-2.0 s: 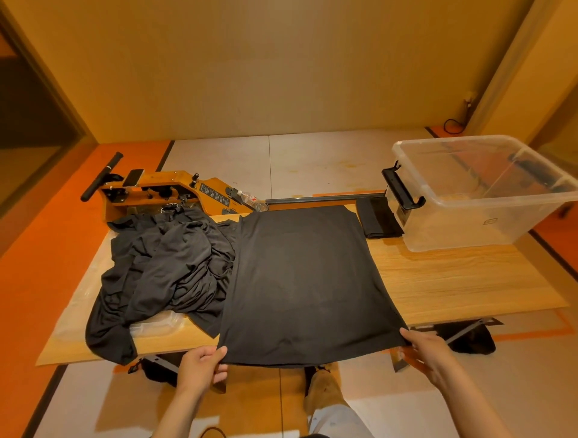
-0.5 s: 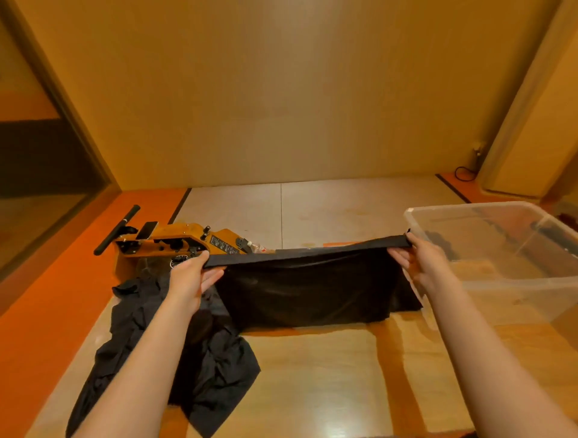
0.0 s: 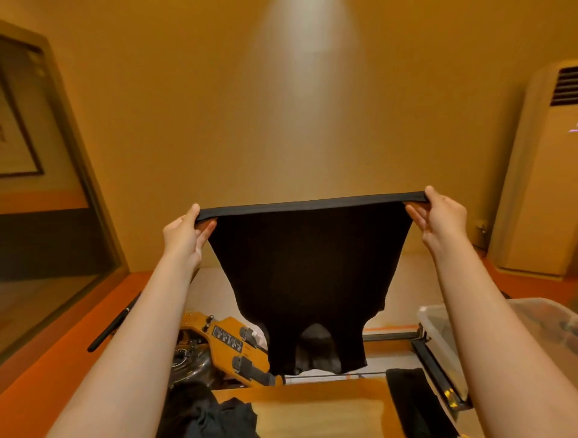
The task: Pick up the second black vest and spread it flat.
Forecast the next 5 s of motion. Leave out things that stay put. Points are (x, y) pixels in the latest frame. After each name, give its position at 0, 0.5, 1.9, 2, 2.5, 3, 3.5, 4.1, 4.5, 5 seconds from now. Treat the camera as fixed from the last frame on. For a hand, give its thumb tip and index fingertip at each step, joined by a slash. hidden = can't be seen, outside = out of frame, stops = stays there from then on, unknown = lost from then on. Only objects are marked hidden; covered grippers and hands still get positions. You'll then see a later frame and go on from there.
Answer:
black sleeveless vest: (312, 275) (311, 367) outside outside outside outside outside outside outside outside
left hand: (198, 207)/(200, 212) (190, 356)/(190, 358) outside outside outside outside (226, 414)/(223, 410) (244, 390)/(234, 386) outside outside
right hand: (429, 188)/(426, 194) (442, 332)/(436, 341) outside outside outside outside (420, 395)/(419, 397) (366, 377)/(382, 371) outside outside

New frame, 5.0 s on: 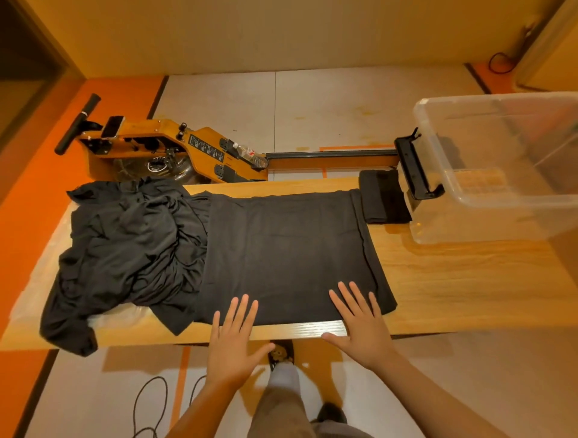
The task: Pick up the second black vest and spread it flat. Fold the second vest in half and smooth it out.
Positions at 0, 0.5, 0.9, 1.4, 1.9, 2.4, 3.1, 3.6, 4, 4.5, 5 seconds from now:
black sleeveless vest: (289, 256) (292, 273) (291, 276) (302, 267) (314, 272) (285, 225) (254, 241) (297, 271) (297, 265) (301, 266) (296, 262)
left hand: (272, 342)/(254, 307) (211, 377)/(231, 332) (215, 350)/(221, 332) (180, 265)/(187, 262) (120, 203)/(123, 195) (109, 168)/(117, 161) (76, 117)/(95, 116) (269, 204)/(262, 182) (278, 281)/(261, 265) (268, 246)/(272, 224) (210, 250)/(197, 229)
right hand: (322, 332)/(333, 298) (377, 365)/(359, 321) (376, 330)/(367, 299) (416, 246)/(407, 247) (488, 155)/(467, 171) (450, 138)/(430, 147) (395, 162)/(377, 166) (383, 243)/(394, 234) (312, 262)/(313, 240) (307, 272)/(320, 255) (298, 261)/(306, 250)

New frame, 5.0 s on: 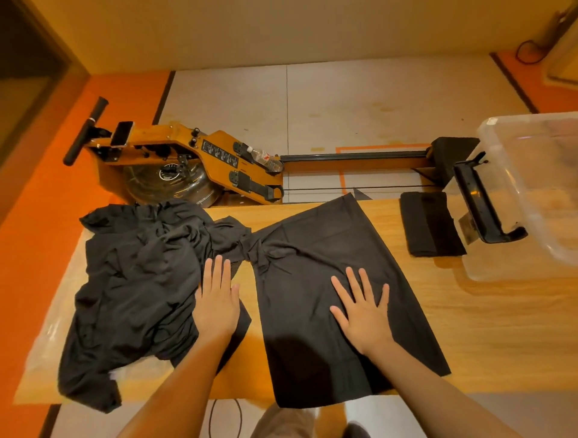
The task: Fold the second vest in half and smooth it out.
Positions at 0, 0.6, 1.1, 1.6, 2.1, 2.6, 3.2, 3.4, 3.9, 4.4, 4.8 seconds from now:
black sleeveless vest: (332, 298) (330, 299) (315, 290) (315, 285) (317, 284) (312, 283) (315, 285) (314, 289) (319, 292) (328, 299) (330, 309)
left hand: (236, 285)/(221, 261) (294, 284)/(280, 259) (279, 274)/(268, 251) (301, 245)/(293, 223) (306, 237)/(303, 220) (268, 210)/(252, 192) (264, 288)/(252, 267) (279, 308)/(261, 283) (280, 344)/(260, 324) (307, 419)/(305, 355) (267, 416)/(300, 367)
right hand: (336, 299)/(341, 281) (335, 288)/(342, 273) (336, 282)/(344, 262) (321, 239)/(322, 221) (313, 222)/(313, 204) (359, 206)/(370, 187) (366, 281)/(371, 258) (358, 295)/(362, 267) (360, 337)/(356, 309) (382, 410)/(368, 352) (417, 409)/(377, 356)

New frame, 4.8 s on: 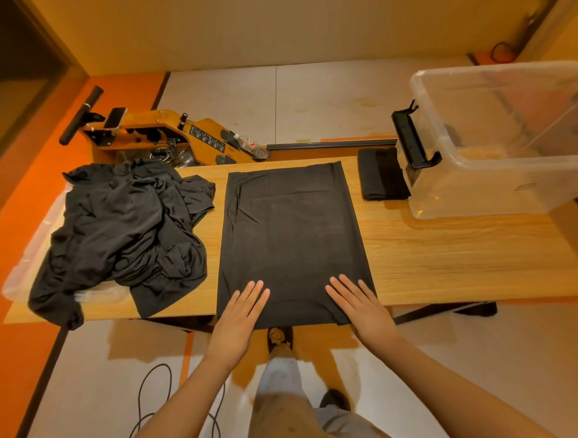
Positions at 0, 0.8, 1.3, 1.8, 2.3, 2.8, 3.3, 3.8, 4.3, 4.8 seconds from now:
black sleeveless vest: (291, 242) (294, 259) (293, 247) (288, 224) (290, 222) (293, 219) (289, 219) (304, 234) (297, 228) (293, 188)
left hand: (232, 333)/(262, 290) (224, 323)/(237, 317) (217, 262)/(227, 266) (232, 191)/(221, 201) (237, 184)/(234, 191) (247, 172)/(235, 174) (327, 207)/(330, 195) (352, 209)/(361, 204) (328, 198)/(332, 192) (273, 132)/(276, 131)
right hand: (367, 328)/(329, 278) (364, 318)/(355, 311) (361, 257)/(353, 250) (343, 189)/(346, 197) (356, 187)/(354, 194) (357, 195)/(367, 190) (329, 259)/(340, 249) (345, 263)/(360, 258) (366, 223)/(366, 219) (339, 138)/(339, 137)

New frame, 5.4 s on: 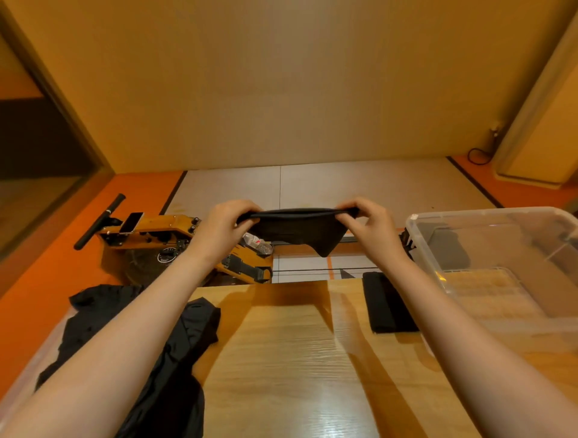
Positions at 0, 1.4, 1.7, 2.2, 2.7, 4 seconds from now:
black sleeveless vest: (300, 228) (300, 388) (299, 369) (298, 369) (297, 365) (303, 364)
left hand: (253, 221)/(261, 211) (266, 363)/(266, 362) (268, 328)/(268, 332) (263, 331)/(261, 329) (267, 328)/(260, 316) (292, 371)/(282, 342)
right hand: (338, 216)/(334, 210) (336, 360)/(333, 355) (334, 329)/(332, 328) (332, 327)/(335, 323) (328, 328)/(330, 318) (302, 370)/(308, 343)

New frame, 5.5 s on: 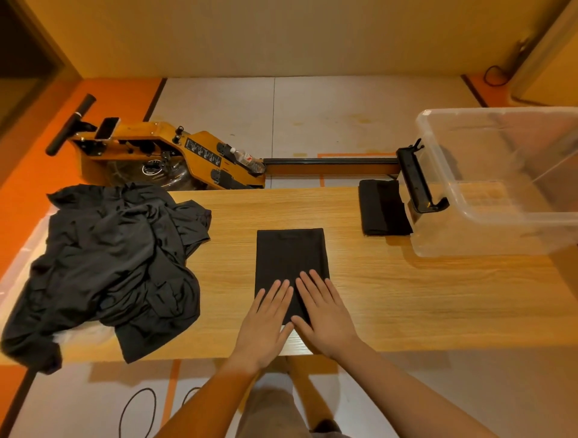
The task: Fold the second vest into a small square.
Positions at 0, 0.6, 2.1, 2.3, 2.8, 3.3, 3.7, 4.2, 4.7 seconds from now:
black sleeveless vest: (292, 273) (292, 306) (293, 290) stops
left hand: (292, 322)/(285, 293) (252, 380)/(284, 332) (264, 264)/(257, 271) (264, 263)/(252, 265) (253, 251)/(240, 264) (289, 294)/(285, 275) (286, 295)/(280, 268) (286, 290)/(275, 258) (278, 327)/(272, 300)
right hand: (292, 315)/(302, 284) (322, 383)/(302, 333) (320, 262)/(327, 267) (320, 261)/(329, 272) (329, 252)/(338, 266) (295, 293)/(294, 273) (293, 292)/(304, 263) (298, 282)/(315, 249) (299, 320)/(298, 287)

